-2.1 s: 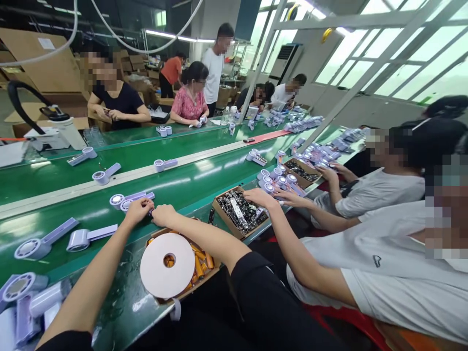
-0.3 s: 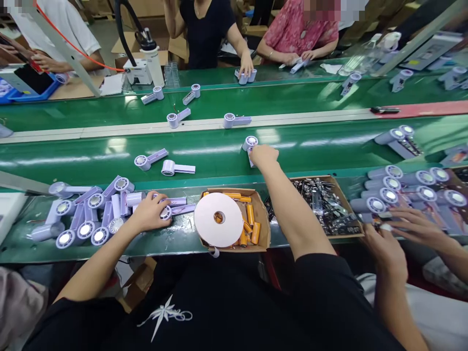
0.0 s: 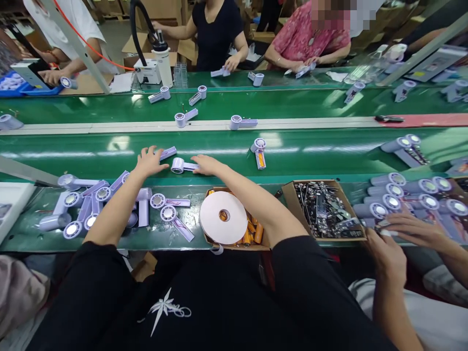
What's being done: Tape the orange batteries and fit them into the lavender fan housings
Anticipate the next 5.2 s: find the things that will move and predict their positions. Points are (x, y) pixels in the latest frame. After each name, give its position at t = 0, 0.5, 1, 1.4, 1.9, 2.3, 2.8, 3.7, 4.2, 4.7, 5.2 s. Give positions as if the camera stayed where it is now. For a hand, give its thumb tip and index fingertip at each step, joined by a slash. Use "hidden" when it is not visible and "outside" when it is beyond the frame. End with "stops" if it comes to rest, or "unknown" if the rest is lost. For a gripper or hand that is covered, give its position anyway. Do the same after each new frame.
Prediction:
white tape roll: (223, 217) (223, 217) (215, 206) (195, 183) (191, 187) (202, 195) (215, 205) (244, 224) stops
lavender fan housing: (184, 167) (211, 184) (246, 194) (246, 194) (246, 194) (246, 194) (246, 194) (217, 183) (216, 161) (219, 161) (225, 159)
lavender fan housing: (159, 157) (169, 191) stops
orange cylindrical battery: hidden hidden hidden hidden (250, 201) (273, 210) (261, 214) (302, 204) (245, 161) (224, 164) (234, 167)
left hand: (168, 167)/(165, 157) (171, 195)/(176, 192) (209, 235)/(218, 215) (192, 206)/(200, 193) (188, 213)/(192, 194) (190, 215)/(204, 201) (196, 215)/(221, 211) (202, 187)/(212, 185) (214, 162)/(213, 163) (219, 157)/(217, 158) (226, 157)/(226, 156)
right hand: (195, 173)/(192, 162) (223, 177)/(217, 179) (246, 235)/(241, 227) (212, 252)/(213, 245) (236, 224)/(232, 207) (277, 213)/(274, 196) (256, 207)/(248, 190) (295, 203)/(302, 191) (241, 162)/(242, 153) (222, 166)/(221, 160) (225, 168)/(224, 164)

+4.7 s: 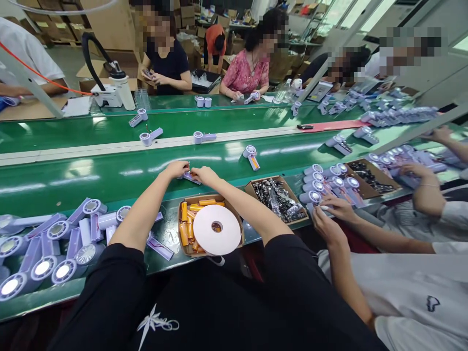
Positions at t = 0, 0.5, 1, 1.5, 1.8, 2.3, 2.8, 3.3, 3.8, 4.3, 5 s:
white tape roll: (216, 229) (216, 229) (206, 210) (154, 202) (170, 210) (175, 210) (207, 221) (203, 206) stops
lavender fan housing: (187, 175) (192, 172) (207, 176) stops
lavender fan housing: (139, 213) (139, 213) (139, 213) (139, 213) (139, 213) (139, 213) (139, 213) (140, 206) (164, 176) (170, 176) (175, 173)
orange cylindrical battery: (193, 176) (200, 178) (213, 180) stops
orange cylindrical battery: hidden hidden hidden hidden (208, 199) (209, 210) (270, 177) (265, 209) (193, 169) (174, 174) (202, 174)
left hand: (188, 170)/(187, 171) (193, 169)/(193, 168) (202, 241)/(210, 217) (162, 228)/(154, 204) (169, 232)/(171, 214) (168, 230)/(182, 213) (202, 256)/(208, 226) (135, 213)/(138, 211) (164, 179)/(165, 179) (170, 172)/(172, 171) (175, 169)/(177, 166)
right hand: (192, 178)/(190, 173) (194, 180)/(193, 176) (231, 239)/(228, 235) (205, 215)/(202, 213) (209, 203)/(205, 201) (208, 215)/(201, 204) (258, 183)/(256, 179) (259, 213)/(272, 201) (190, 170)/(193, 162) (175, 181)/(171, 174) (197, 164)/(196, 167)

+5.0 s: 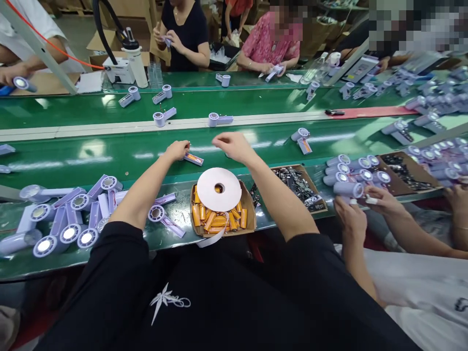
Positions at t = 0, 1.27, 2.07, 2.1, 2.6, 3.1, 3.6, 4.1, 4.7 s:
white tape roll: (219, 189) (176, 187) (195, 195) (193, 194) (198, 203) (214, 205) stops
lavender fan housing: (188, 156) (219, 152) (219, 152) (219, 152) (219, 152) (219, 152) (221, 152) (228, 150) (240, 148)
orange cylindrical battery: (193, 158) (193, 158) (193, 158) (193, 158) (193, 158) (193, 158) (224, 158) (231, 157) (247, 153)
orange cylindrical battery: hidden (228, 182) (230, 191) (228, 190) (242, 192) (283, 197) (280, 197) (269, 205) (253, 210)
left hand: (187, 152)/(189, 150) (175, 210)/(178, 189) (181, 213)/(198, 199) (180, 213)/(199, 198) (198, 227)/(209, 206) (213, 185)/(217, 177) (223, 154)/(219, 151) (223, 151)/(221, 145) (166, 200)/(163, 197)
right hand: (212, 146)/(211, 150) (224, 183)/(221, 174) (227, 195)/(224, 182) (225, 196)/(222, 182) (232, 194)/(240, 187) (279, 196)/(285, 183) (280, 200)/(286, 189) (272, 208)/(273, 196) (256, 214)/(256, 197)

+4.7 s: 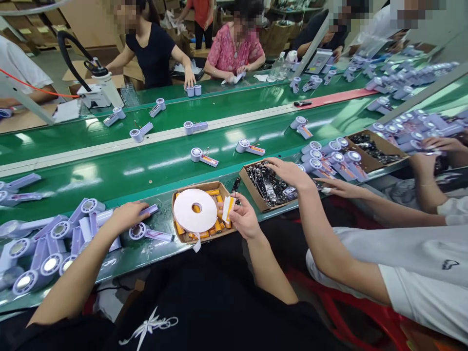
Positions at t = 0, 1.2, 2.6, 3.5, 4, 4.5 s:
lavender fan housing: (142, 214) (154, 170) (165, 173) (175, 171) (177, 168) (201, 166)
orange cylindrical battery: (229, 209) (208, 200) (178, 173) (183, 173) (183, 169) hidden
left hand: (149, 213)/(148, 210) (153, 174)/(154, 175) (167, 175)/(170, 175) (176, 163)/(179, 163) (183, 159)/(182, 160) (207, 149)/(209, 137)
right hand: (230, 212)/(232, 196) (202, 208)/(205, 191) (175, 176)/(175, 170) (180, 174)/(179, 169) (182, 174)/(178, 168) (249, 148)/(248, 147)

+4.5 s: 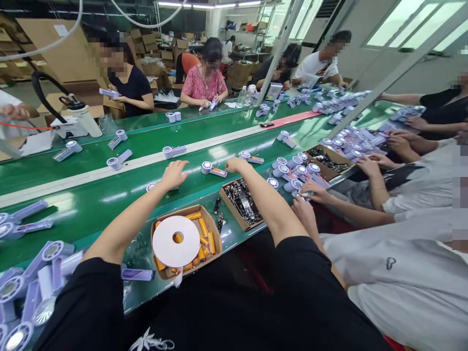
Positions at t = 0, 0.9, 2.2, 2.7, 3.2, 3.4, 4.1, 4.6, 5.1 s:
white tape roll: (176, 241) (176, 241) (176, 244) (160, 240) (112, 293) (115, 292) (139, 281) (149, 274) (183, 242)
lavender fan housing: (213, 170) (210, 173) (219, 241) (206, 181) (198, 201) stops
orange cylindrical battery: (219, 173) hidden (234, 240) (220, 213) (209, 192) stops
orange cylindrical battery: hidden hidden hidden hidden hidden (179, 240) (189, 229) (181, 260) (234, 220)
left hand: (186, 174)/(187, 163) (210, 179)/(217, 168) (181, 272)/(178, 241) (168, 280)/(165, 251) (119, 328)/(105, 323) (118, 326)/(106, 316) (135, 312)/(139, 291) (148, 298)/(154, 279) (167, 285)/(166, 256)
right hand: (226, 170)/(225, 168) (203, 178)/(204, 178) (219, 240)/(214, 221) (198, 182)/(202, 179) outside (180, 246)/(171, 246) (184, 237)/(179, 236) (171, 276)/(181, 264) (231, 226)/(238, 209)

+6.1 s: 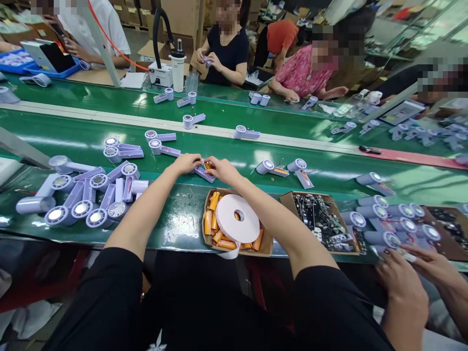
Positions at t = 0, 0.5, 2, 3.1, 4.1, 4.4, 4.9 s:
white tape roll: (238, 217) (238, 217) (182, 198) (221, 221) (220, 216) stops
lavender fan housing: (201, 170) (205, 171) (242, 173) stops
lavender fan housing: (164, 148) (164, 148) (164, 148) (164, 148) (193, 171) stops
orange cylindrical battery: (208, 166) (208, 174) (247, 172) stops
orange cylindrical battery: hidden hidden (214, 197) (314, 201) (255, 210) (243, 197) (208, 167)
left hand: (201, 163)/(201, 164) (206, 164)/(205, 165) (173, 220)/(183, 205) (205, 250)/(225, 228) (189, 175)/(192, 175) (194, 176)/(199, 167) (199, 166)/(202, 163)
right hand: (206, 172)/(204, 162) (204, 179)/(204, 172) (219, 202)/(208, 197) (313, 197)/(306, 193) (258, 210)/(253, 193) (243, 198)/(244, 183) (205, 171)/(203, 163)

